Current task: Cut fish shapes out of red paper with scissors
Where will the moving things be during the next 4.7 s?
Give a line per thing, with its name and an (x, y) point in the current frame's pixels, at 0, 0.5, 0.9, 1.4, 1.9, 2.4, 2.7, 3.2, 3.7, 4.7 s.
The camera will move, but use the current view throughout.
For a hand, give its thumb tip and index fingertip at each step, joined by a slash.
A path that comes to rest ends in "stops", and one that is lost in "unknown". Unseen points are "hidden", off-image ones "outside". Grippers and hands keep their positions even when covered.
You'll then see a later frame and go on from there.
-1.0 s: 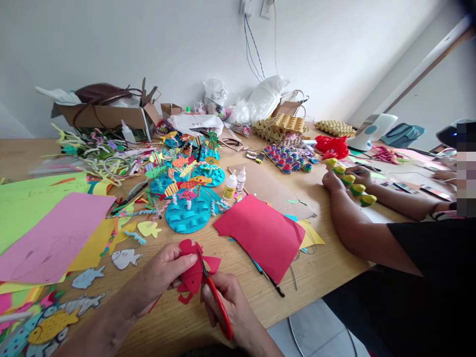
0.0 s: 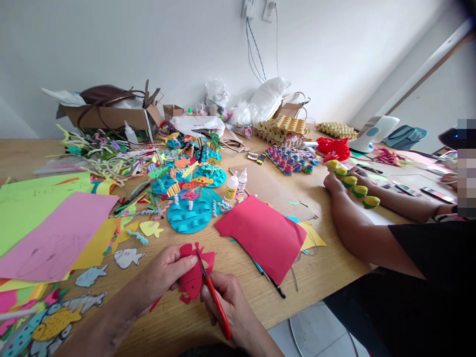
red paper fish cutout: (191, 272) (188, 275) (185, 277) (180, 274) (182, 274) (184, 274) (185, 279) (183, 280) (181, 285) (173, 291)
left hand: (207, 260)/(194, 270) (204, 263)/(199, 272) (199, 264)/(195, 273) (194, 257)/(180, 277) (196, 260)/(183, 277) (197, 258)/(185, 274) (197, 263)/(184, 279) (195, 265)/(185, 283) (192, 271)/(182, 283) (186, 279)/(180, 286)
right hand: (201, 284)/(206, 305) (195, 286)/(197, 307) (193, 287)/(198, 307) (197, 289)/(198, 312) (198, 288)/(196, 309) (194, 287)/(204, 309) (194, 286)/(201, 309) (195, 289)/(204, 310) (197, 291)/(208, 315) (196, 296)/(207, 320)

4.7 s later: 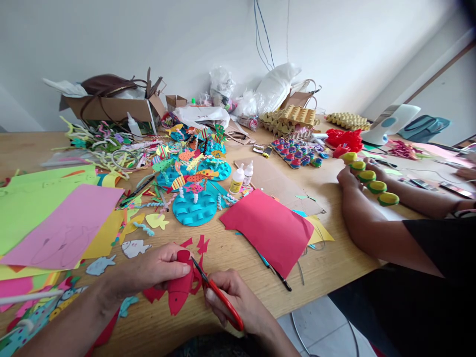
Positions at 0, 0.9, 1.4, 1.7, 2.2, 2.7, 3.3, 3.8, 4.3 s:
red-handled scissors: (213, 286) (210, 246) (213, 232) (206, 235) (205, 231) (197, 231) (180, 262) (178, 267) (186, 265)
red paper fish cutout: (180, 283) (170, 254) (165, 246) (163, 243) (162, 243) (145, 247) (127, 248) (130, 247) (116, 243)
left hand: (193, 271)/(187, 278) (180, 247)/(176, 256) (163, 243)/(165, 251) (160, 241)/(163, 247) (166, 240)/(167, 235) (167, 239)/(169, 242) (157, 236)/(154, 232) (160, 235)/(157, 231) (145, 236)/(143, 236)
right hand: (204, 288)/(214, 310) (187, 256)/(198, 249) (190, 238)/(200, 234) (182, 245)/(193, 236) (181, 239)/(191, 231) (171, 241)/(182, 232) (165, 259)/(171, 269) (169, 266)/(176, 278) (173, 258)/(184, 277)

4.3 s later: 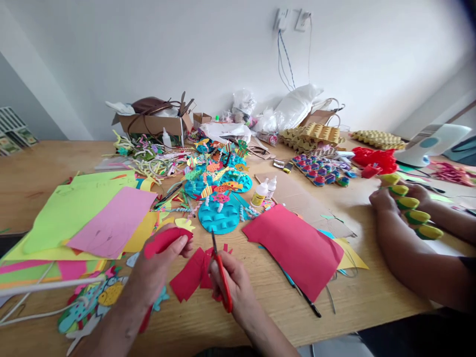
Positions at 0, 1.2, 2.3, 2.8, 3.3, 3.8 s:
red-handled scissors: (220, 268) (248, 287) (223, 271) (228, 259) (228, 261) (231, 257)
red paper fish cutout: (167, 239) (140, 321) stops
red paper strip with fish outline: (189, 276) (189, 276) (189, 276) (189, 276) (189, 276) (199, 263)
right hand: (211, 259)/(216, 280) (238, 281)/(246, 299) (229, 275)/(225, 273) (228, 263)/(227, 264) (227, 263)/(225, 265) (229, 259)/(227, 262)

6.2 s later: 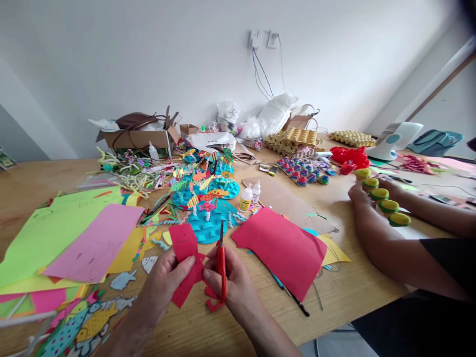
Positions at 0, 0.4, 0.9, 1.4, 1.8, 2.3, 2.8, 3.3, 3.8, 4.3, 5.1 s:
red-handled scissors: (221, 260) (224, 251) (225, 254) (223, 278) (216, 291) (218, 293) (218, 291) (218, 295) (220, 297) stops
red paper strip with fish outline: (187, 260) (185, 258) (184, 255) (178, 250) (178, 248) (181, 249) (182, 249) (184, 252) (186, 253) (188, 254) (190, 256)
left hand: (199, 260)/(200, 259) (198, 257)/(194, 266) (200, 262)/(192, 275) (195, 251)/(192, 263) (197, 254)/(198, 260) (199, 254)/(201, 259) (201, 255)/(202, 261) (202, 261)/(203, 269) (203, 264)/(205, 271) (200, 258)/(199, 266) (203, 263)/(200, 271)
right hand: (198, 274)/(207, 261) (202, 260)/(212, 253) (204, 266)/(210, 258) (208, 277)/(219, 289) (206, 287)/(217, 306) (207, 288)/(220, 307) (207, 291)/(223, 309) (208, 297)/(225, 312) (210, 300)/(224, 314) (210, 300)/(230, 315) (211, 301)/(227, 317)

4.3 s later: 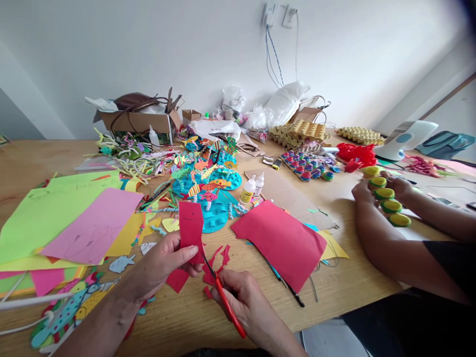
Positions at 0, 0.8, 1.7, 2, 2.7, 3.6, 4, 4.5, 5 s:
red paper strip with fish outline: (190, 244) (193, 245) (195, 246) (196, 246) (195, 247) (199, 246) (203, 245) stops
left hand: (202, 248)/(200, 255) (205, 252)/(201, 260) (205, 254)/(199, 270) (205, 253)/(198, 272) (202, 251)/(198, 265) (208, 245)/(207, 243) (212, 247)/(210, 246) (216, 251)/(207, 262) (217, 251)/(208, 263)
right hand: (210, 289)/(230, 304) (211, 290)/(227, 305) (211, 290)/(227, 306) (210, 289)/(227, 304) (209, 289)/(223, 304) (210, 283)/(215, 303) (217, 280)/(208, 300) stops

